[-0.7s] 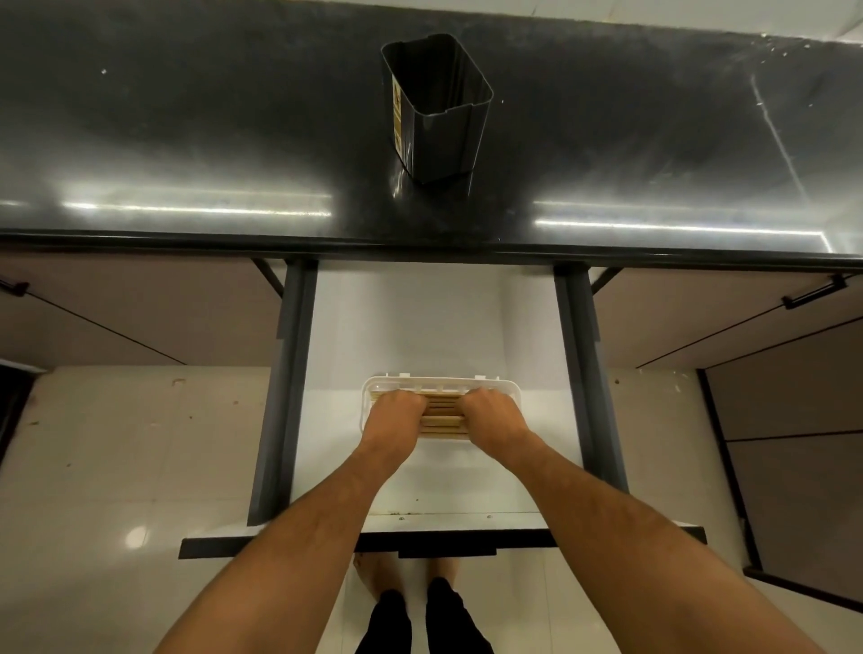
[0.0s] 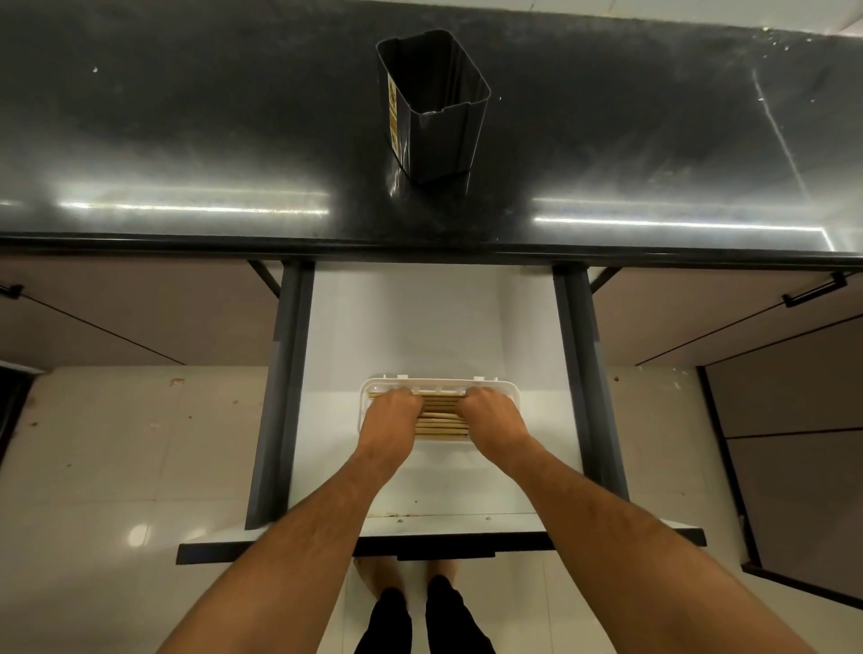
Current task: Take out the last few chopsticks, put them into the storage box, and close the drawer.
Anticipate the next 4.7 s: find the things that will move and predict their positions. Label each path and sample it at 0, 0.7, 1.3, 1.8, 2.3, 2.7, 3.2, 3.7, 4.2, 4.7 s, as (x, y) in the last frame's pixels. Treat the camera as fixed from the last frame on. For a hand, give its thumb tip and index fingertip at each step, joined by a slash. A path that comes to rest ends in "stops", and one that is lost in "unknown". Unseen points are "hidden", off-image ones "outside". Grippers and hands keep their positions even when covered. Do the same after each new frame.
kitchen drawer with white interior and black handle: (441, 546) (441, 546) (441, 546) (441, 546) (441, 546) (441, 546) (441, 546) (441, 546) (444, 546) (442, 500)
left hand: (411, 405)/(419, 403) (413, 403)/(421, 400) (362, 387)/(377, 387) (361, 391)/(375, 393) (363, 394)/(376, 397) (373, 391)/(370, 387) (420, 434)/(403, 403) (426, 594)/(409, 541) (430, 613)/(425, 568) (421, 552)/(439, 505)
right hand: (467, 424)/(460, 407) (465, 416)/(457, 402) (536, 382)/(513, 400) (526, 384)/(508, 401) (520, 386)/(505, 403) (513, 383)/(509, 400) (479, 429)/(500, 394) (473, 577)/(497, 527) (462, 607)/(467, 572) (465, 552)/(446, 518)

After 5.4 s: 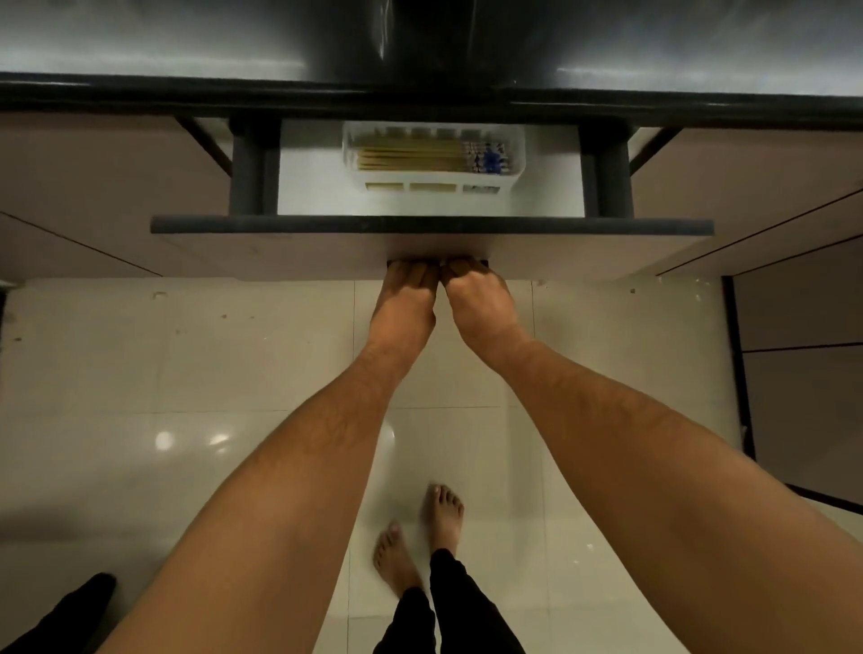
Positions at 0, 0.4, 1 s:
kitchen drawer with white interior and black handle: (434, 247) (434, 171) (435, 165)
left hand: (422, 302)/(435, 267) (412, 222)/(427, 190) (413, 205)/(427, 173)
right hand: (455, 293)/(444, 275) (450, 209)/(441, 191) (454, 186)/(443, 167)

